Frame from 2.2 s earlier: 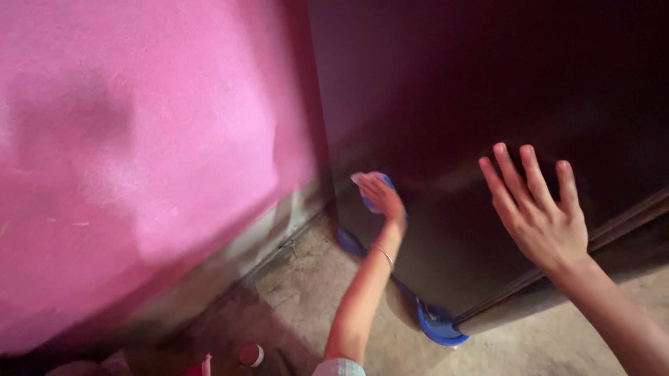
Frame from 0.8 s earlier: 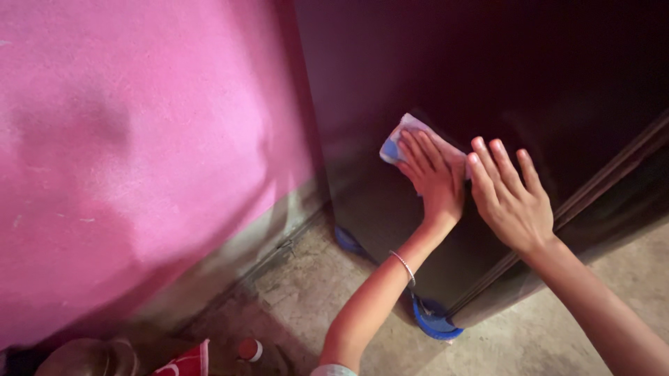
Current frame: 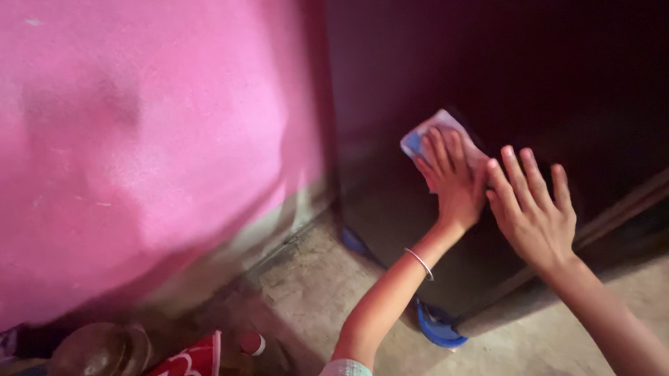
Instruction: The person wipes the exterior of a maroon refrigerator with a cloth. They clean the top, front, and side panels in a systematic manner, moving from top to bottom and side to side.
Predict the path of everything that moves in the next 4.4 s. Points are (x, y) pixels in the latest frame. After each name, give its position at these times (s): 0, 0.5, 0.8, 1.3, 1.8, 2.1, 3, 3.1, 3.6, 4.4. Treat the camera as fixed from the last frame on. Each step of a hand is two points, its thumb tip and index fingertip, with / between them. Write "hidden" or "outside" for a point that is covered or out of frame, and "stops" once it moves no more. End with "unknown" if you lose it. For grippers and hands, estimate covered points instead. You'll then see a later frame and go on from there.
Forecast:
blue, white and pink cloth: (440, 147) (348, 123) (349, 173) (428, 229) (421, 216) (447, 249) (429, 234) (443, 246) (448, 277) (419, 230)
left hand: (484, 164)/(447, 133) (356, 115)/(334, 109) (347, 159)/(334, 156) (440, 221)/(414, 220) (432, 213)/(408, 204) (484, 252)/(444, 241) (440, 233)/(416, 222) (464, 253)/(437, 240) (464, 281)/(438, 267) (439, 236)/(413, 216)
right hand: (494, 192)/(492, 160) (510, 202)/(496, 171) (514, 211)/(497, 177) (503, 226)/(472, 198) (495, 256)/(465, 225) (489, 268)/(469, 237) (497, 294)/(470, 273) (496, 296)/(470, 272) (499, 292)/(476, 272) (469, 289)/(450, 267)

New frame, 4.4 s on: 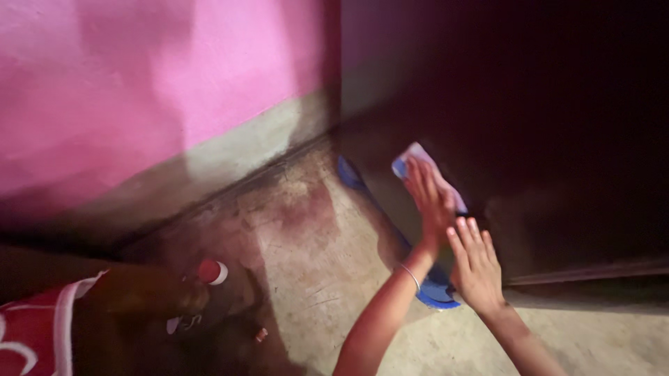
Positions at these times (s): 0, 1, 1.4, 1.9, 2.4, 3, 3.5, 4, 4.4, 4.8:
blue, white and pink cloth: (426, 179) (369, 115) (354, 122) (418, 212) (343, 108) (392, 205) (450, 235) (630, 179) outside outside
left hand: (449, 190)/(423, 162) (379, 119)/(361, 102) (355, 112)/(340, 103) (428, 208)/(404, 197) (339, 102)/(327, 97) (378, 209)/(380, 189) (488, 235)/(461, 218) outside outside outside
right hand: (465, 256)/(452, 227) (461, 237)/(444, 212) (454, 238)/(439, 215) (456, 235)/(442, 213) (451, 232)/(440, 211) (451, 234)/(436, 215) (493, 276)/(492, 245) outside outside outside

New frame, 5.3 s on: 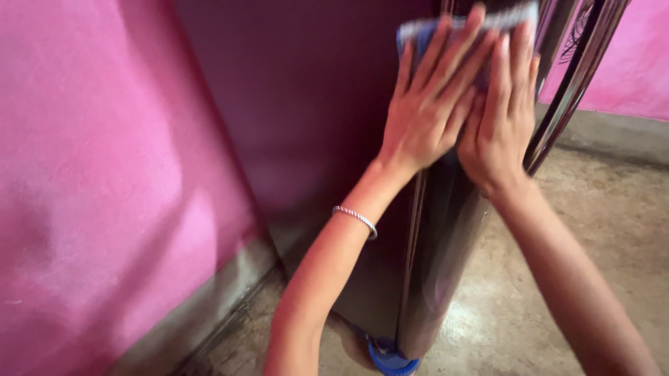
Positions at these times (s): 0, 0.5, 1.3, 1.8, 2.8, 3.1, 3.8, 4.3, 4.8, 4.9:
blue, white and pink cloth: (468, 50) (474, 45) (485, 35) outside outside outside (495, 10) (464, 112) (446, 188) (443, 198)
left hand: (471, 89)/(483, 40) outside (460, 83)/(444, 30) outside outside outside (469, 57)/outside (445, 146)/(435, 103) (431, 211)/(425, 181) (430, 219)/(424, 190)
right hand: (487, 89)/(507, 44) outside (478, 79)/(497, 25) outside outside outside (481, 61)/outside (453, 148)/(465, 110) (437, 212)/(443, 188) (435, 218)/(441, 196)

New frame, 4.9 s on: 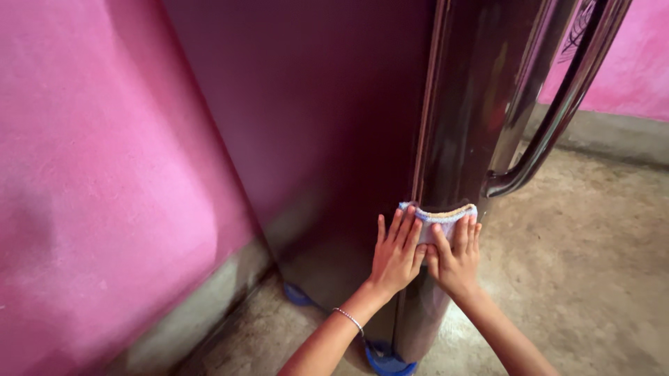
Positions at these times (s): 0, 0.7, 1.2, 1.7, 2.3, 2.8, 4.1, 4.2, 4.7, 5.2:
blue, white and pink cloth: (438, 223) (459, 129) (455, 229) (447, 225) (439, 220) (438, 198) (442, 222) (442, 229) (458, 214) (481, 164)
left hand: (425, 245)/(419, 216) (440, 162)/(428, 117) (437, 250)/(435, 221) (430, 246)/(429, 218) (427, 239)/(420, 211) (428, 222)/(417, 193) (422, 244)/(420, 219) (423, 251)/(421, 227) (442, 238)/(436, 206) (463, 193)/(452, 156)
right hand: (431, 243)/(436, 221) (450, 163)/(460, 123) (443, 252)/(453, 229) (440, 247)/(447, 225) (434, 240)/(439, 218) (433, 219)/(436, 195) (437, 237)/(441, 214) (438, 245)/(441, 224) (452, 233)/(461, 210) (478, 187)/(498, 153)

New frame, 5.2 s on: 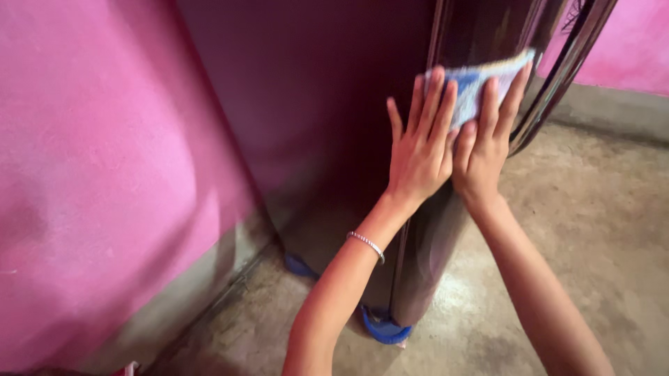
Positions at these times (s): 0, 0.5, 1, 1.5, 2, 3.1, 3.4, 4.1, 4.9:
blue, white and pink cloth: (476, 92) (440, 177) (427, 217) (424, 215) (456, 155) (431, 211) (456, 156) (451, 178) (425, 241)
left hand: (457, 125)/(447, 83) (424, 199)/(413, 169) (415, 233)/(406, 210) (408, 232)/(404, 208) (440, 183)/(431, 148) (413, 230)/(409, 204) (437, 182)/(425, 148) (432, 206)/(417, 173) (410, 257)/(403, 234)
right hand: (472, 117)/(494, 78) (433, 195)/(443, 172) (421, 232)/(429, 213) (414, 228)/(425, 209) (447, 179)/(466, 148) (421, 227)/(434, 205) (444, 178)/(461, 149) (438, 202)/(452, 174) (415, 255)/(424, 237)

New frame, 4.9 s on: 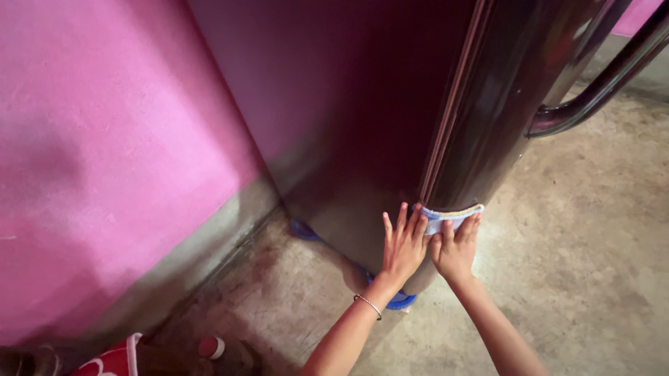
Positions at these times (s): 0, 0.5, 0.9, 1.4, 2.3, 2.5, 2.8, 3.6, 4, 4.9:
blue, white and pink cloth: (450, 220) (440, 235) (470, 193) (559, 48) (483, 147) (504, 120) outside (592, 3) (545, 89) (569, 28)
left hand: (430, 236)/(426, 212) (423, 250)/(419, 227) (446, 214)/(454, 187) (519, 98)/(533, 33) (476, 80)/(474, 16) (495, 84)/(484, 12) (505, 97)/(486, 24) (505, 100)/(485, 26) (507, 100)/(489, 27) (496, 103)/(474, 25)
right hand: (437, 234)/(450, 218) (429, 249)/(439, 232) (448, 206)/(487, 190) (526, 91)/(594, 44) (468, 155)/(528, 126) (486, 133)/(557, 100) outside (604, 12)/outside (533, 102)/(614, 58) (511, 69)/outside

